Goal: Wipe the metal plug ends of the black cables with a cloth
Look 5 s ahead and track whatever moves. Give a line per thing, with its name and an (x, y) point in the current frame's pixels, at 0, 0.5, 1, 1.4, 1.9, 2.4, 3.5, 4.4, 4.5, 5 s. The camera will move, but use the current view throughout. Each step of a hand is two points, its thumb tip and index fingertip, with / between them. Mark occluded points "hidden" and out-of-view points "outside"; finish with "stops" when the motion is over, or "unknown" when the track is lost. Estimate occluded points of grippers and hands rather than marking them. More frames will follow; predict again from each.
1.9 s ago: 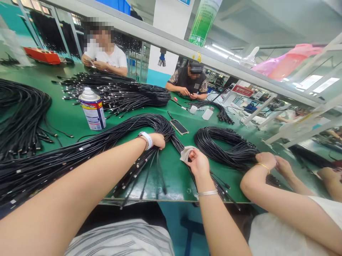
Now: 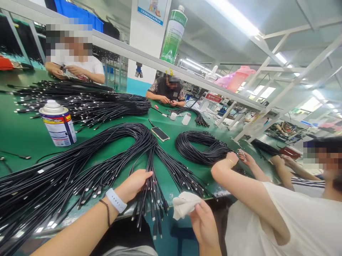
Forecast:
white cloth: (185, 204) (156, 190) (174, 172) (171, 184) (170, 189) (152, 201) (176, 170) (154, 196) (152, 197) (152, 194)
bunch of black cables: (150, 174) (147, 167) (144, 174) (143, 171) (148, 174) (143, 171) (142, 173) (144, 167) (143, 168) (145, 171)
left hand: (155, 172)/(154, 177) (153, 168)/(149, 175) (146, 166)/(151, 169) (150, 171)/(149, 172) (151, 171)/(155, 176) (152, 173)/(145, 182) (146, 171)/(148, 172) (154, 168)/(151, 173) (152, 167)/(150, 172) (154, 176)/(153, 174)
right hand: (194, 202)/(190, 198) (171, 183)/(164, 181) (179, 171)/(177, 171) (178, 181)/(175, 179) (178, 184)/(175, 186) (167, 190)/(159, 189) (181, 169)/(180, 171) (155, 200)/(149, 192) (155, 197)/(148, 196) (156, 189)/(152, 196)

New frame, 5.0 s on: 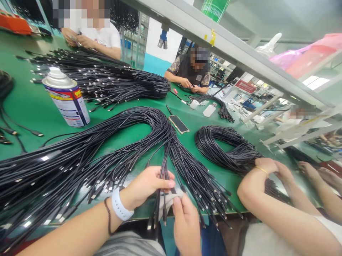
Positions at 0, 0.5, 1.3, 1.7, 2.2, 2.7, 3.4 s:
right hand: (175, 197)/(169, 203) (173, 204)/(167, 215) (169, 204)/(165, 218) (171, 194)/(162, 191) (173, 192)/(167, 200) (169, 194)/(166, 206) (172, 200)/(168, 217)

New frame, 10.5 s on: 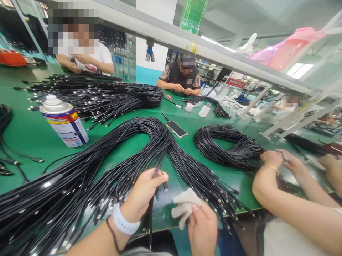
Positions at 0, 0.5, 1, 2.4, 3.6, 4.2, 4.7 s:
white cloth: (185, 204) (191, 215) (164, 192) (172, 198) (167, 203) (177, 195) (172, 200)
bunch of black cables: (157, 171) (147, 168) (140, 197) (156, 176) (151, 175) stops
left hand: (168, 176)/(165, 180) (158, 172)/(146, 185) (145, 189)/(153, 186) (168, 192)/(164, 192) (165, 191)/(164, 190) (169, 192)/(166, 191) (168, 187)/(164, 188)
right hand: (188, 203)/(182, 201) (198, 209)/(190, 213) (171, 180)/(171, 192) (168, 204)/(161, 206) (169, 205)/(160, 211) (175, 203)/(181, 217) (175, 194)/(177, 208)

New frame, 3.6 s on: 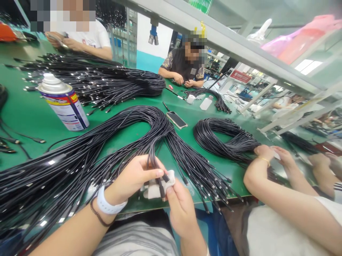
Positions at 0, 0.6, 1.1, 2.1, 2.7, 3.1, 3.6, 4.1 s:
white cloth: (166, 183) (175, 177) (171, 180) (170, 185) (164, 182) (169, 177) (171, 195) (174, 188)
left hand: (165, 172)/(163, 172) (168, 173)/(165, 172) (167, 169)/(164, 170) (166, 168)/(163, 170) (166, 165)/(158, 166) (168, 166)/(159, 158) (172, 173)/(169, 169) (168, 169)/(162, 170)
right hand: (168, 185)/(159, 189) (173, 183)/(178, 194) (173, 175)/(175, 187) (176, 179)/(167, 188) (168, 184)/(163, 191) (167, 182)/(164, 189) (175, 178)/(171, 186) (182, 185)/(171, 180)

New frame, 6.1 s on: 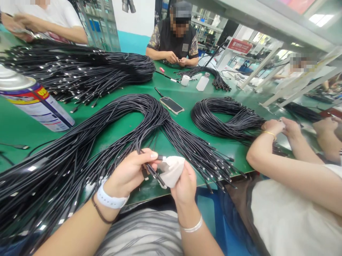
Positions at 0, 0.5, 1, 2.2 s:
white cloth: (173, 171) (170, 178) (175, 181) (169, 173)
bunch of black cables: (139, 148) (142, 151) (146, 155) (147, 157)
left hand: (158, 155)/(151, 161) (163, 158)/(158, 158) (168, 169)/(164, 164) (168, 168)/(167, 168)
right hand: (177, 160)/(171, 161) (173, 169)/(167, 164) (179, 176)/(173, 169) (172, 168)/(165, 172)

